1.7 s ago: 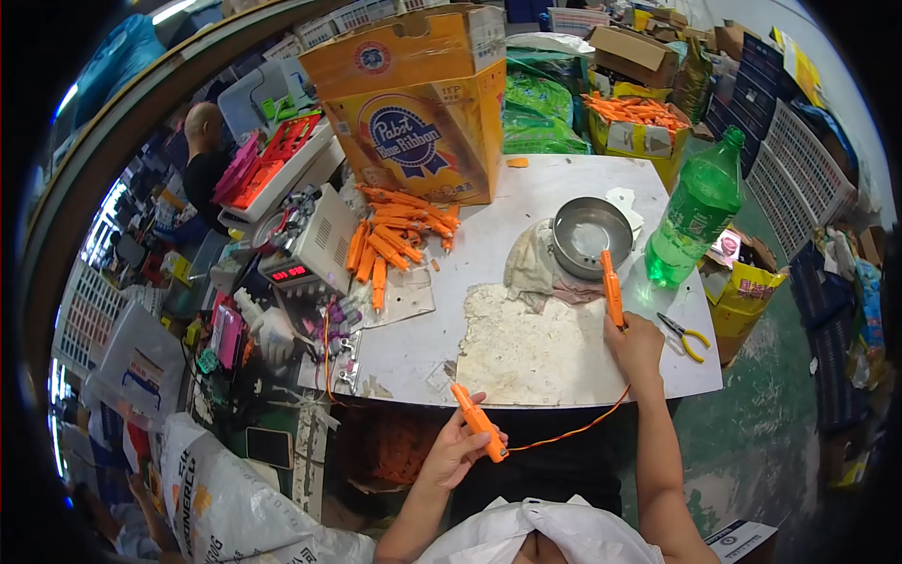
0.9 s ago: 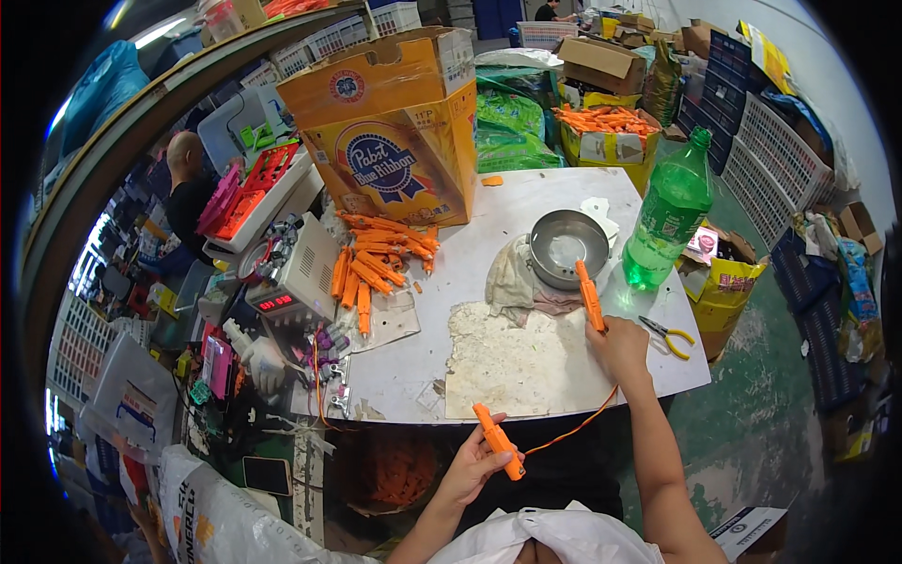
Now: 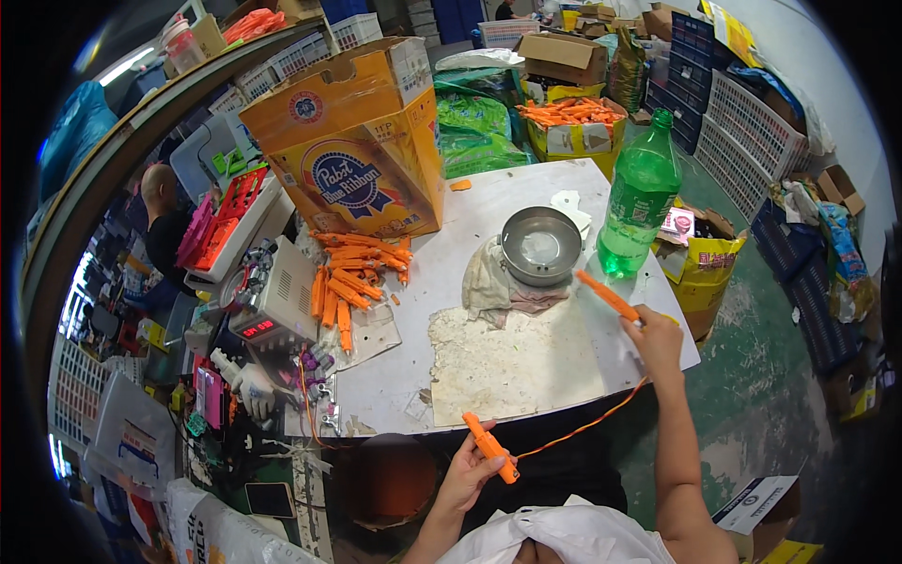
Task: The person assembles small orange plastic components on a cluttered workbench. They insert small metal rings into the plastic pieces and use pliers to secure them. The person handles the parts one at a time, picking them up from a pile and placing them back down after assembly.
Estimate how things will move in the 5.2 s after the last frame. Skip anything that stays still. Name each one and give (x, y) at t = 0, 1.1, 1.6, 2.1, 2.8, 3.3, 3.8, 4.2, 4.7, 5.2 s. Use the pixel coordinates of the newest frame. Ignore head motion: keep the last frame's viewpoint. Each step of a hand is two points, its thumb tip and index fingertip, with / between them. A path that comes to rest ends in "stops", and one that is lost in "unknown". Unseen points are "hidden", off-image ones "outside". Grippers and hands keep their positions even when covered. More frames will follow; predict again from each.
orange plastic component: (609, 298) (621, 297) (621, 297) (621, 297) (621, 297) (621, 297) (621, 297) (617, 293) (534, 390) (495, 400)
orange plastic component: (490, 447) (476, 374) (560, 293) (563, 295) (555, 289) (387, 452) hidden hidden hidden hidden
twisted power cable with yellow connector: (589, 424) (517, 463) (549, 438) (547, 442) (544, 441) (472, 484) (551, 485) (544, 483) stops
left hand: (504, 461)/(493, 425) (498, 379)/(474, 352) (467, 392)/(452, 370) outside/(169, 513) outside outside outside (565, 528)/(584, 525) (530, 397)/(526, 375) (490, 396)/(491, 378)
right hand: (623, 320)/(634, 317) (503, 405)/(519, 395) (563, 321)/(580, 329) (564, 324)/(581, 332) (560, 318)/(571, 325) (427, 471)/(430, 445) (622, 435)/(627, 430) (622, 300)/(627, 288) (542, 404)/(550, 382) (501, 394)/(504, 386)

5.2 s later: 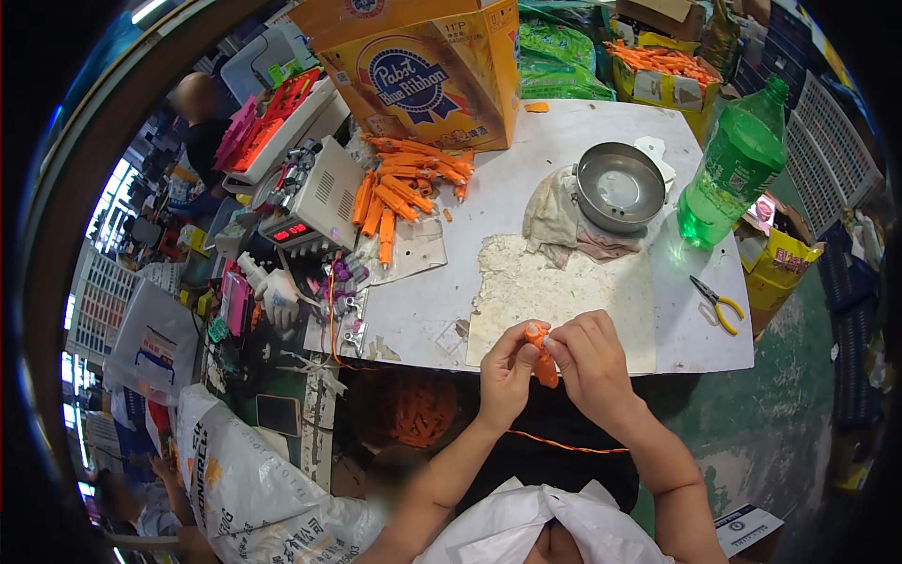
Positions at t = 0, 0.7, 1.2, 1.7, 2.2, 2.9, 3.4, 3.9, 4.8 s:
orange plastic component: (541, 352) (529, 328) (543, 315) (505, 300) (528, 330) (534, 367) stops
small whitish plastic cap: hidden hidden hidden (592, 311) (592, 339) (574, 349) (569, 351) (591, 324) hidden
small black ring: hidden hidden hidden (591, 306) (592, 340) hidden hidden (555, 347) (584, 334)
left hand: (536, 347)/(540, 324) (536, 333)/(531, 320) (546, 318)/(544, 310) (505, 301)/(506, 292) (527, 322)/(534, 314) (564, 360)/(558, 352) (560, 359)/(556, 356) (549, 347)/(546, 347) (538, 335)/(548, 335)
right hand: (548, 346)/(554, 339) (545, 327)/(536, 341) (559, 316)/(547, 330) (597, 307)/(587, 325) (598, 333)/(585, 353) (575, 349)/(583, 346) (574, 350)/(581, 345) (587, 328)/(594, 328) (590, 333)/(581, 336)

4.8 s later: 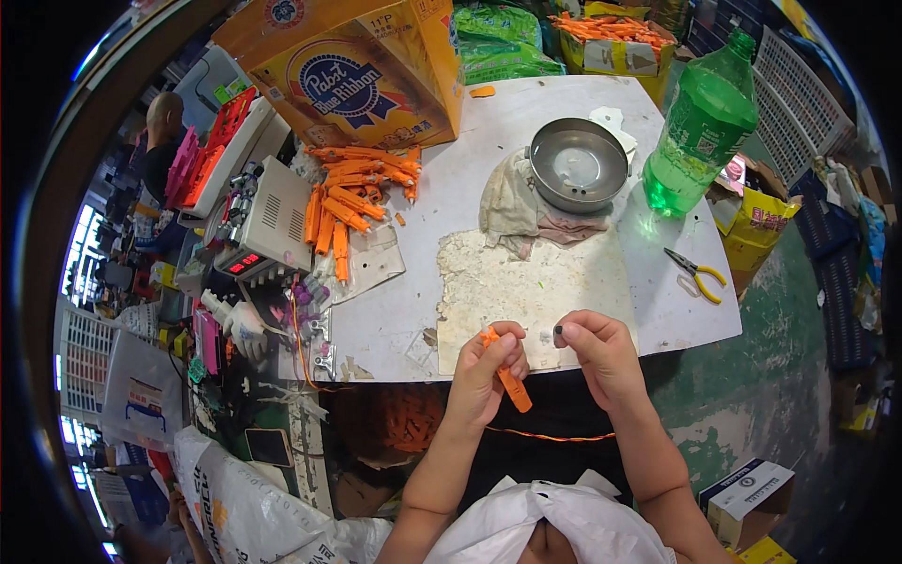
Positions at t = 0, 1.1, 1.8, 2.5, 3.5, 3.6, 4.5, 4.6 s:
orange plastic component: (507, 372) (454, 376) (408, 401) (445, 405) (523, 416) (523, 416) (520, 409) (511, 405)
small black ring: hidden hidden hidden (451, 383) (514, 392) (515, 391) (506, 367) (495, 365)
left hand: (508, 336)/(520, 334) (404, 344)/(434, 340) (368, 374)/(386, 369) (402, 367)/(431, 361) (489, 377)/(519, 376) (491, 376)/(520, 376) (484, 363)/(514, 364) (474, 362)/(502, 362)
right hand: (564, 328)/(555, 331) (638, 221)/(642, 223) (381, 254)/(386, 249) (454, 382)/(441, 363) (520, 391)/(522, 382) (520, 388)/(522, 380) (583, 318)/(580, 305) (583, 313)/(580, 303)

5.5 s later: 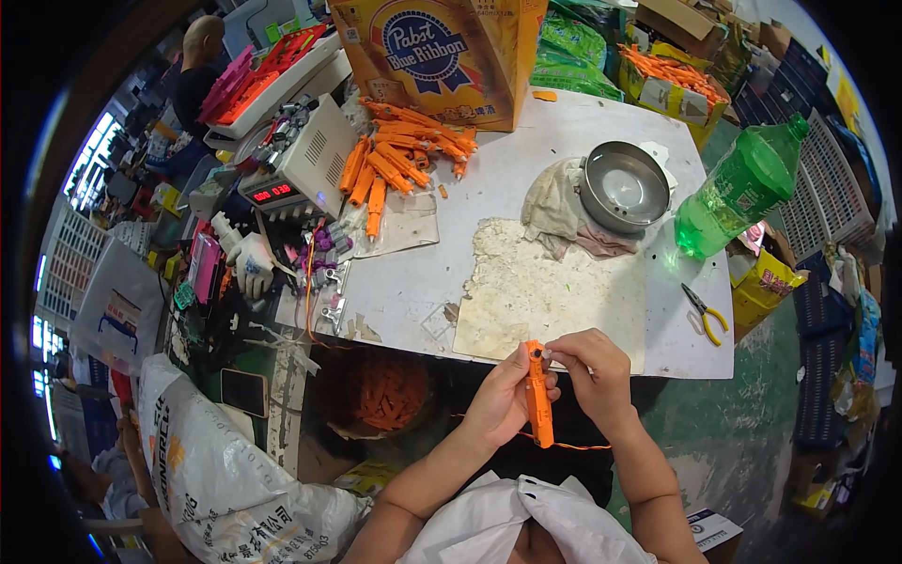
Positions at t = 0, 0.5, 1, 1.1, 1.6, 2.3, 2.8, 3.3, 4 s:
orange plastic component: (538, 395) (541, 396) (541, 408) (542, 409) (539, 394) (534, 401) (545, 368) (546, 378) (518, 375)
small whitish plastic cap: (548, 354) (544, 356) (548, 366) (548, 368) (551, 372) (555, 372) (558, 373) (546, 376) (529, 380)
left hand: (516, 345)/(539, 351) (520, 347)/(543, 354) (529, 355)/(537, 370) (528, 358)/(538, 372) (535, 362)/(545, 362) (528, 357)/(539, 365) (550, 370)/(551, 358) (557, 380)/(548, 376) (512, 388)/(521, 365)
right hand: (560, 354)/(556, 346) (557, 365)/(553, 348) (558, 374)/(554, 366) (555, 372)/(550, 373) (560, 374)/(559, 367) (544, 374)/(546, 368) (555, 383)/(545, 403) (553, 386)/(557, 384) (647, 418)/(633, 419)

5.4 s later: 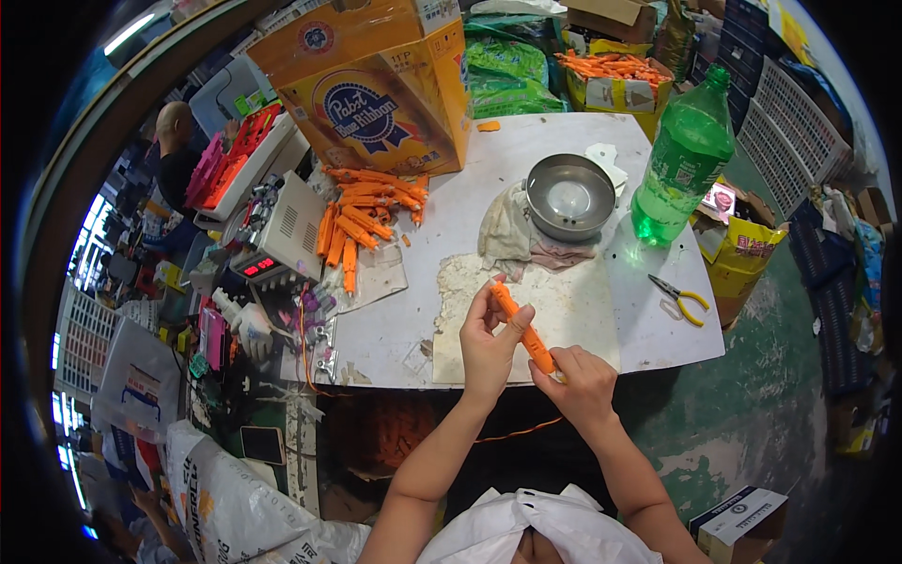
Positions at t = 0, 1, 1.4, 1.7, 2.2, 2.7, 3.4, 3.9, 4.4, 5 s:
orange plastic component: (523, 327) (594, 257) (588, 252) (587, 253) (589, 251) (545, 276) hidden hidden hidden hidden
orange plastic component: hidden hidden hidden hidden hidden hidden (355, 226) (481, 281) (511, 285) (560, 299)
twisted power cable with yellow connector: (521, 433) (552, 405) (560, 403) (561, 404) (564, 402) (464, 443) (491, 457) (504, 413) (519, 416) (531, 424)
left hand: (528, 308)/(506, 279) (537, 323)/(511, 286) (528, 337)/(524, 317) (529, 338)/(531, 324) (532, 337)/(536, 328) (556, 405)/(561, 397) (369, 250)/(371, 236) (464, 247)/(471, 252) (497, 256)/(497, 269) (382, 213)/(375, 187)
right hand: (537, 366)/(555, 361) (586, 295)/(601, 302) (588, 288)/(603, 298) (586, 287)/(602, 297) (588, 286)/(603, 296) (550, 322)/(555, 325) (507, 421)/(522, 421) (507, 337)/(536, 331) (523, 324)/(547, 326) (564, 340)/(580, 345)

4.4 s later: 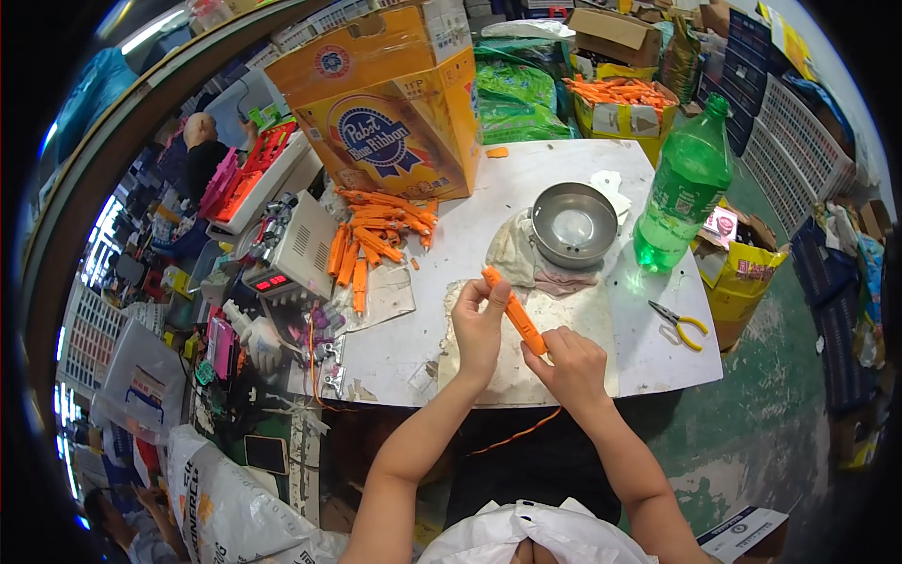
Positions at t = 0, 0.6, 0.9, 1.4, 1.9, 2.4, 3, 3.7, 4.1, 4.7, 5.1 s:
orange plastic component: (514, 310) (562, 325) (572, 320) (559, 320) (588, 279) (584, 275) (580, 274) (464, 392) hidden hidden hidden
orange plastic component: hidden hidden (372, 210) (392, 267) (483, 350) (486, 351) (484, 351) (489, 343) (457, 346) (507, 331) (600, 280)
twisted power cable with yellow connector: (519, 436) (531, 444) (540, 439) (537, 440) (549, 428) (553, 425) (555, 424) (494, 480) (472, 460) (518, 442) (560, 428)
left hand: (502, 283)/(502, 295) (392, 235)/(386, 210) (374, 222)/(388, 208) (382, 263)/(398, 259) (486, 356)/(481, 326) (485, 356)/(487, 327) (482, 355)/(486, 327) (490, 350)/(491, 323) (461, 351)/(452, 322) (522, 346)/(495, 308) (491, 334)/(473, 304)
right hand: (526, 348)/(549, 350) (564, 363)/(581, 368) (573, 359)/(591, 365) (561, 359)/(578, 363) (587, 311)/(603, 319) (583, 309)/(598, 317) (576, 308)/(592, 318) (489, 439)/(485, 424) (463, 437)/(494, 412) (521, 370)/(543, 369) (598, 312)/(613, 321)

